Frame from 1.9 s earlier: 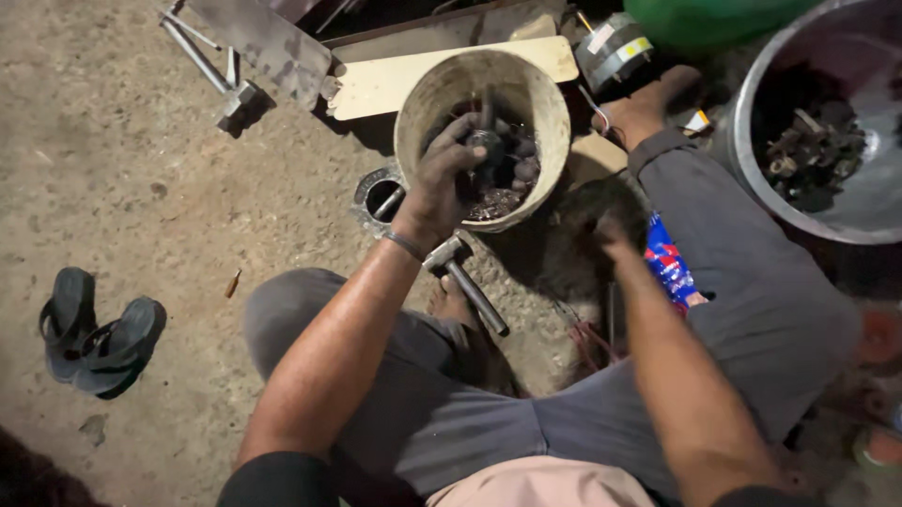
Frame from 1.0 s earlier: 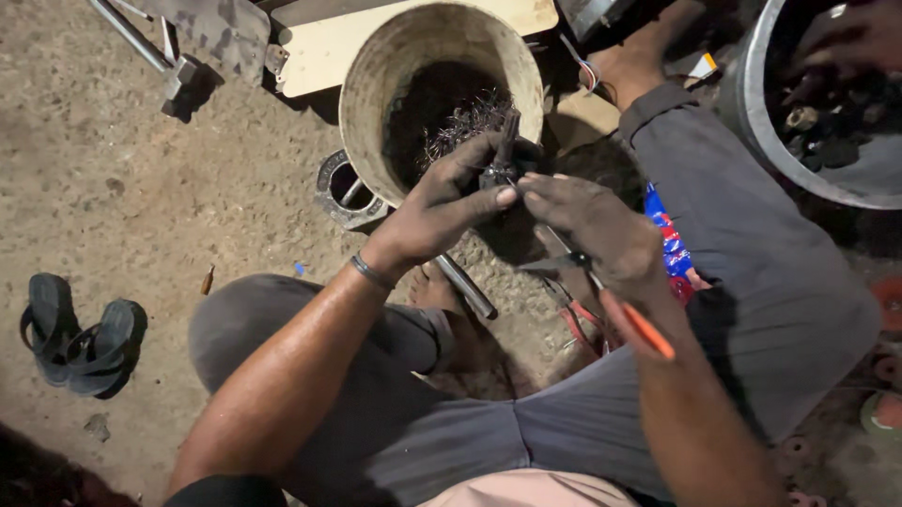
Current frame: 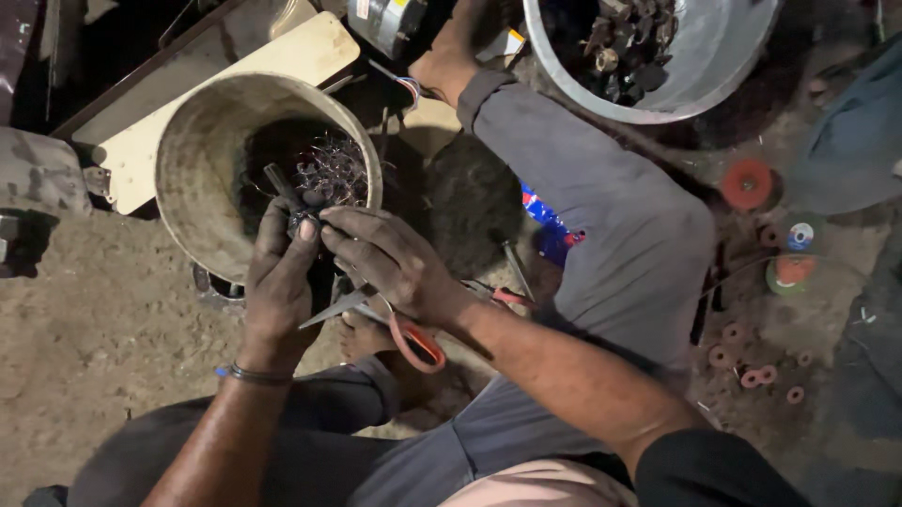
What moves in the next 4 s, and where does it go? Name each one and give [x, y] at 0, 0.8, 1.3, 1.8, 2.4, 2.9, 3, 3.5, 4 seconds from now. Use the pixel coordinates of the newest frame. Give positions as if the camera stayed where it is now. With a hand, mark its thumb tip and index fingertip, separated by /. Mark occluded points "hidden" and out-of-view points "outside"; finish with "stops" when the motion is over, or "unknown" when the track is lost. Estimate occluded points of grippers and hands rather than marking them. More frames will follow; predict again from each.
small dark motor armature with shaft: [300, 218] [308, 220] [319, 233] [326, 237] [320, 236] [319, 221] [331, 216] [345, 225] [353, 225]
orange-handled scissors: [381, 310] [369, 306] [426, 254] [428, 231] [410, 306] [418, 269] [432, 260] [414, 283] [431, 253]
left hand: [304, 225]/[307, 193] [305, 227]/[312, 203] [333, 233]/[336, 225] [331, 234]/[338, 215] [367, 242]/[317, 185] [367, 246]/[343, 189] [353, 241]/[344, 181] [373, 242]/[333, 182] [336, 227]/[325, 193]
right hand: [346, 268]/[332, 232] [347, 258]/[330, 227] [355, 254]/[349, 232] [357, 246]/[349, 226] [364, 241]/[345, 227] [375, 237]/[360, 221] [371, 225]/[365, 213] [359, 239]/[365, 231] [348, 239]/[371, 245]

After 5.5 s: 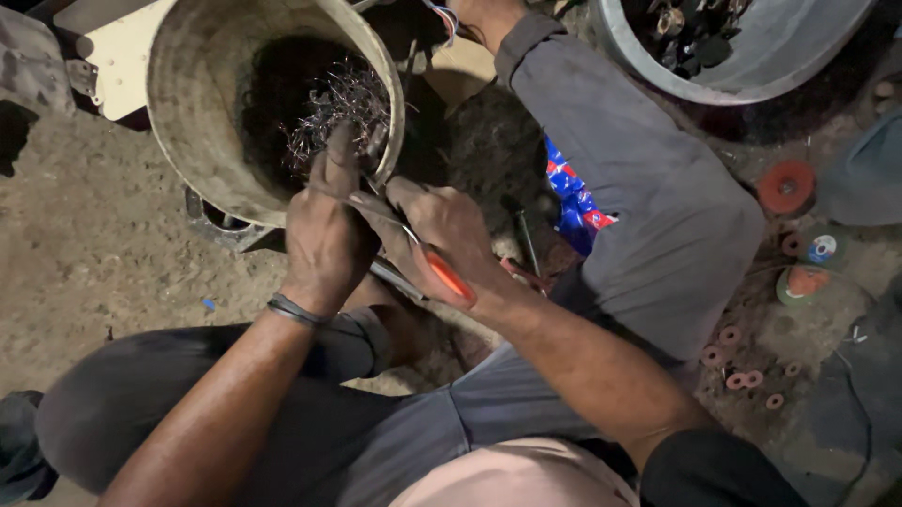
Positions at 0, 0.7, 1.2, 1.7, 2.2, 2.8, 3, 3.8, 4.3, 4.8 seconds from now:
small dark motor armature with shaft: [361, 180] [357, 203] [340, 179] [327, 155] [307, 153] [370, 186] [370, 177] [376, 163] [374, 162] [368, 159]
orange-handled scissors: [411, 239] [438, 258] [415, 241] [402, 244] [513, 155] hidden hidden hidden hidden hidden
left hand: [358, 184]/[347, 119] [378, 247]/[387, 193] [368, 195]/[348, 147] [315, 151]/[305, 132] [361, 165]/[314, 112] [404, 211]/[375, 154] [407, 205]/[386, 162] [404, 191]/[385, 145] [393, 193]/[355, 131] [396, 184]/[353, 130]
right hand: [362, 210]/[385, 208] [402, 222]/[402, 209] [361, 212]/[392, 198] [356, 221]/[386, 217] [498, 154]/[507, 131] [402, 184]/[414, 170] [421, 162]/[435, 156] [428, 160]/[421, 157] [405, 168]/[411, 162] [409, 163]/[415, 160]

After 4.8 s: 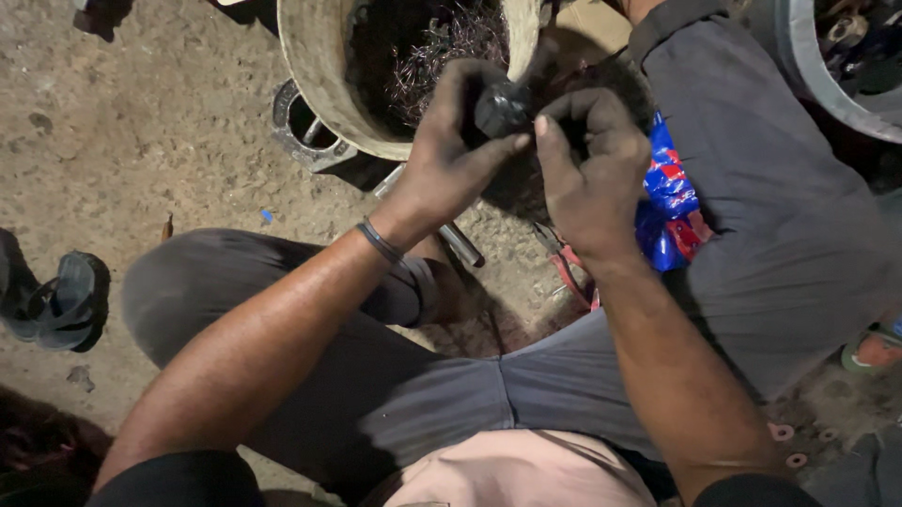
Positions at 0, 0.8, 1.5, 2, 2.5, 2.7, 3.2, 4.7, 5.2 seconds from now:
small dark motor armature with shaft: [503, 108] [477, 73] [488, 95] [491, 102] [428, 61] [440, 62] [475, 93] [504, 122] [496, 143]
left hand: [523, 142]/[499, 74] [439, 64]/[482, 57] [481, 94]/[491, 63] [503, 110]/[500, 75] [409, 37]/[432, 22] [417, 48]/[438, 33] [449, 75]/[467, 78] [497, 157]/[501, 104] [512, 159]/[525, 120]
right hand: [545, 123]/[552, 121] [548, 142]/[562, 130] [517, 138]/[518, 123] [531, 141]/[529, 131] [587, 86]/[596, 96] [498, 117]/[514, 67] [458, 172]/[454, 144] [508, 146]/[538, 94] [515, 136]/[513, 116]

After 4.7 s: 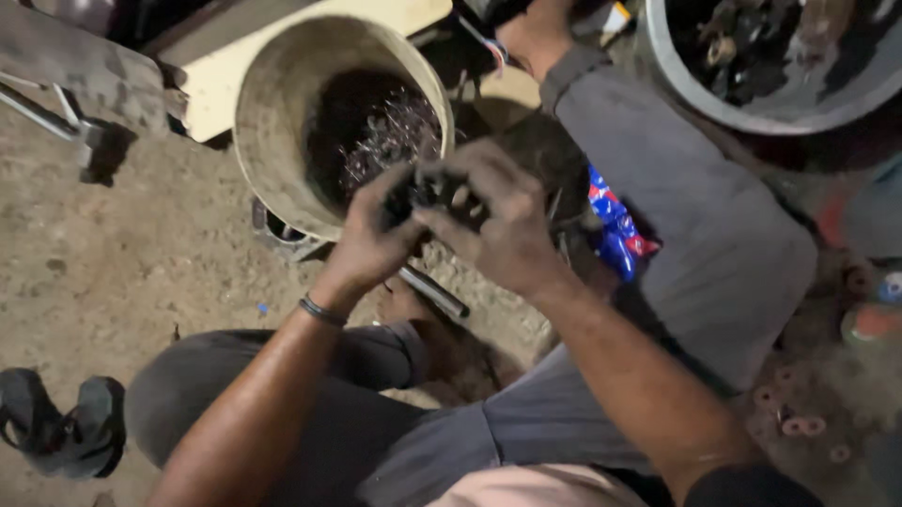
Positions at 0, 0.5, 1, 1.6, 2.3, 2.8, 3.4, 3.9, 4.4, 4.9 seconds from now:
small dark motor armature with shaft: [420, 190] [418, 209] [416, 196] [416, 197] [421, 196] [420, 196] [399, 197] [375, 179] [394, 183] [356, 170]
left hand: [429, 217]/[423, 172] [439, 217]/[445, 182] [426, 208]/[431, 184] [411, 196]/[428, 182] [443, 221]/[430, 165] [440, 214]/[418, 159] [417, 194]/[413, 180] [410, 190]/[394, 153] [393, 169]/[401, 144] [324, 141]/[349, 150]
right hand: [419, 213]/[429, 169] [427, 202]/[420, 187] [421, 207]/[417, 188] [432, 181]/[422, 173] [518, 133]/[496, 135] [446, 177]/[448, 169] [437, 212]/[434, 189] [418, 212]/[422, 200] [407, 227]/[406, 220] [506, 168]/[504, 169]

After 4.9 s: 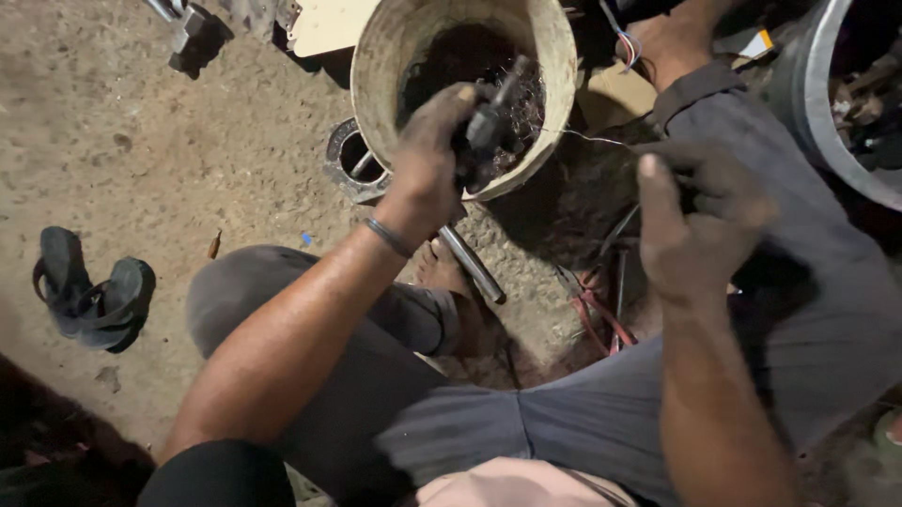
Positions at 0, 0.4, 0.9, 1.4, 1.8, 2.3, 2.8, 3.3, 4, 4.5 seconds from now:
small dark motor armature with shaft: [486, 127] [522, 134] [520, 155] [529, 174] [523, 178] [525, 177] [486, 148] [491, 151] [512, 143] [524, 154]
left hand: [467, 88]/[485, 105] [528, 131]/[532, 100] [540, 163]/[532, 126] [547, 184]/[543, 153] [529, 193]/[537, 137] [531, 191]/[543, 145] [483, 135]/[497, 123] [514, 139]/[508, 134] [510, 171]/[526, 106] [534, 180]/[543, 121]
right hand: [654, 163]/[650, 163] [700, 152]/[701, 145] [574, 160]/[592, 146] [578, 156]/[569, 149] [545, 176]/[550, 160] [565, 176]/[573, 166] [530, 195]/[522, 179] [644, 154]/[631, 150] [535, 163]/[536, 121] [555, 146]/[562, 135]

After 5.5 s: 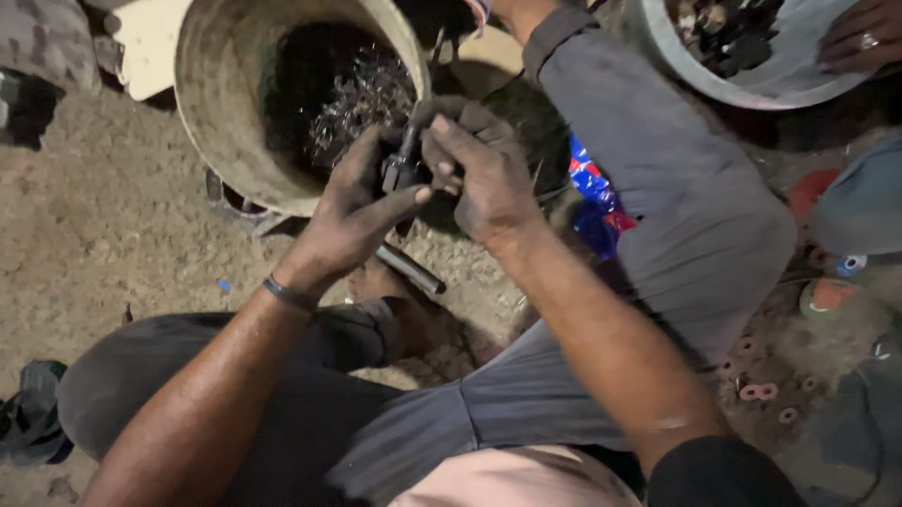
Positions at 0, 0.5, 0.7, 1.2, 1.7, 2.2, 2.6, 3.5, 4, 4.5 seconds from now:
small dark motor armature with shaft: [400, 172] [364, 152] [363, 143] [362, 116] [377, 122] [397, 124] [396, 121] [406, 154] [421, 162] [425, 163]
left hand: [431, 191]/[417, 133] [350, 152]/[353, 143] unknown
right hand: [437, 117]/[425, 121] [490, 186]/[494, 178] [408, 328]/[422, 309] [452, 205]/[472, 196] [454, 157]/[464, 153] [408, 192]/[429, 162] [413, 188]/[436, 160] [447, 148]/[443, 130] [442, 143]/[426, 137] [444, 141]/[428, 143]

